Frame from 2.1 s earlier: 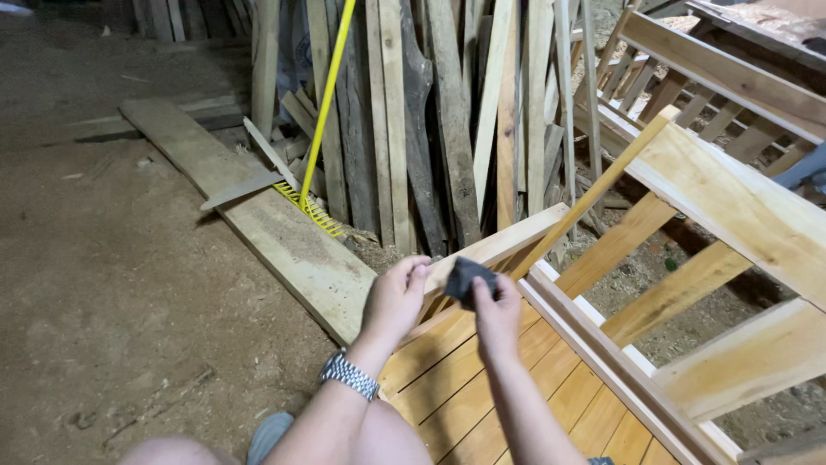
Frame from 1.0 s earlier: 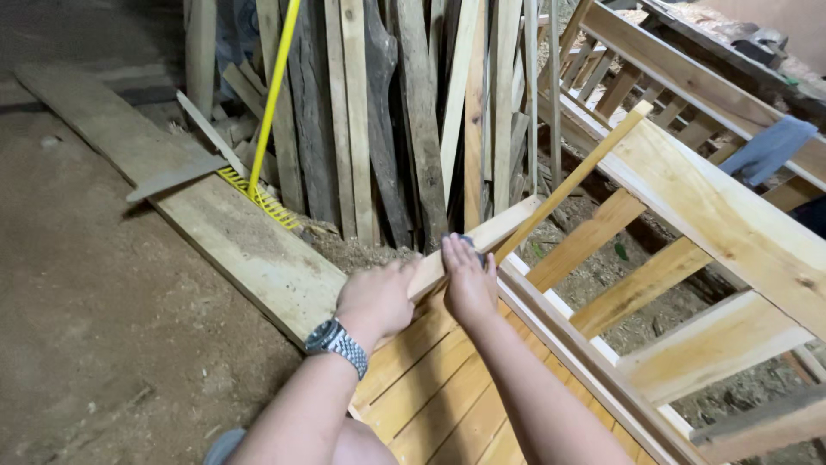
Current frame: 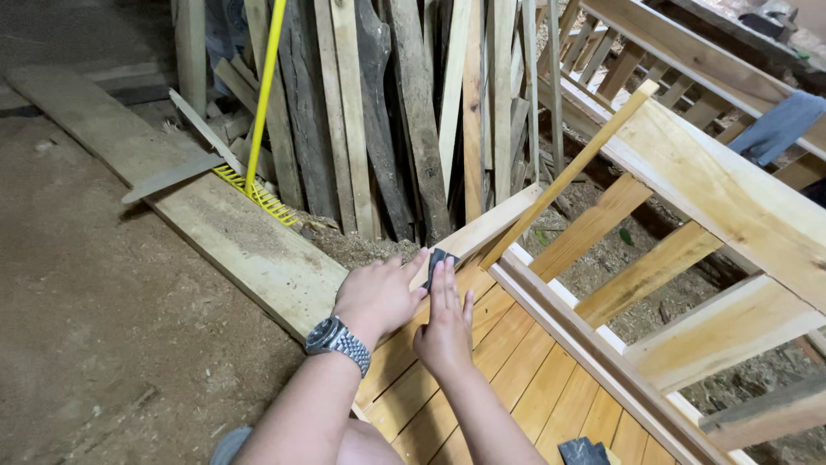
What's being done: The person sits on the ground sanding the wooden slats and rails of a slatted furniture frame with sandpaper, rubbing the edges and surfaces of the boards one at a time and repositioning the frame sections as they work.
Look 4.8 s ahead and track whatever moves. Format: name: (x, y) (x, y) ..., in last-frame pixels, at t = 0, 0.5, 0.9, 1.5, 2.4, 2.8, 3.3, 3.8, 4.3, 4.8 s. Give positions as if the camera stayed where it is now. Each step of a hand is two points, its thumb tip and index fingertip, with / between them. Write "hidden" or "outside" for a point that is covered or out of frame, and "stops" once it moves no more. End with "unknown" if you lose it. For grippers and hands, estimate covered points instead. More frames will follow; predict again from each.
folded dark sandpaper: (439, 269) (439, 269) (475, 250) (464, 258) (482, 241) (489, 233) (487, 229) (490, 232) (480, 246) (475, 253)
left hand: (422, 293)/(423, 249) (421, 292)/(420, 245) (421, 288)/(433, 253) (428, 293)/(421, 245) (430, 291)/(437, 253) (435, 294)/(439, 251) (434, 293)/(438, 249) (446, 285)/(447, 245) (441, 287)/(439, 243) (438, 284)/(437, 239)
right hand: (432, 327)/(445, 262) (434, 330)/(435, 267) (457, 296)/(468, 236) (453, 295)/(452, 246) (478, 269)/(473, 223) (492, 261)/(486, 219) (492, 258)/(487, 218) (496, 265)/(492, 220) (451, 273)/(492, 237) (483, 241)/(478, 241)

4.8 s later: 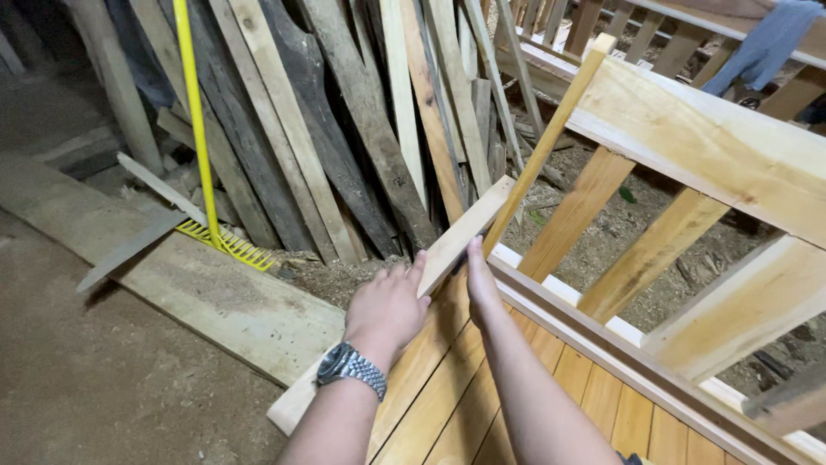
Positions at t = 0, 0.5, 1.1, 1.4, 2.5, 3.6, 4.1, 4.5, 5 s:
folded dark sandpaper: (467, 253) hidden hidden hidden hidden (454, 262) (466, 259) (486, 264) (455, 263)
right hand: (472, 240)/(469, 239) (470, 241)/(462, 242) (450, 246)/(473, 241) (464, 224)/(481, 220) (445, 247)/(466, 242) (431, 268)/(456, 253) (464, 256)/(466, 247) (516, 263)/(506, 255) (449, 255)/(461, 250)

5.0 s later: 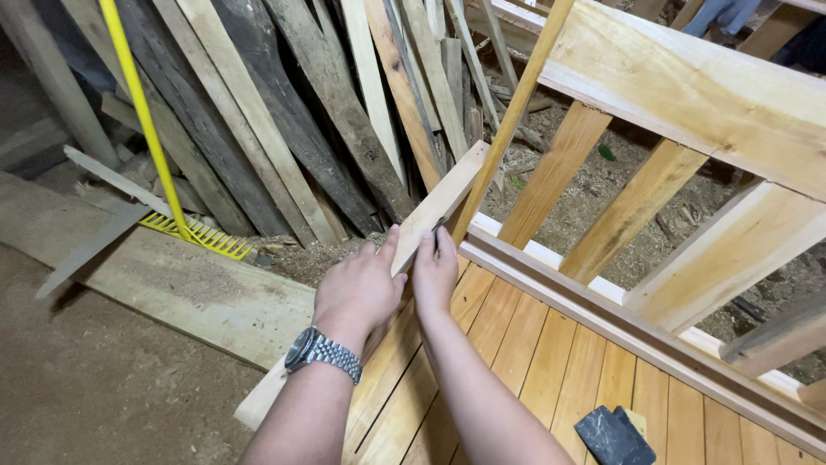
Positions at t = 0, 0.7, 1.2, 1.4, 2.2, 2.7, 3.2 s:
right hand: (430, 228)/(442, 222) (454, 242)/(453, 240) (451, 231)/(455, 228) (445, 225)/(452, 222) (434, 240)/(437, 224) (434, 241)/(440, 225) (442, 233)/(446, 218)

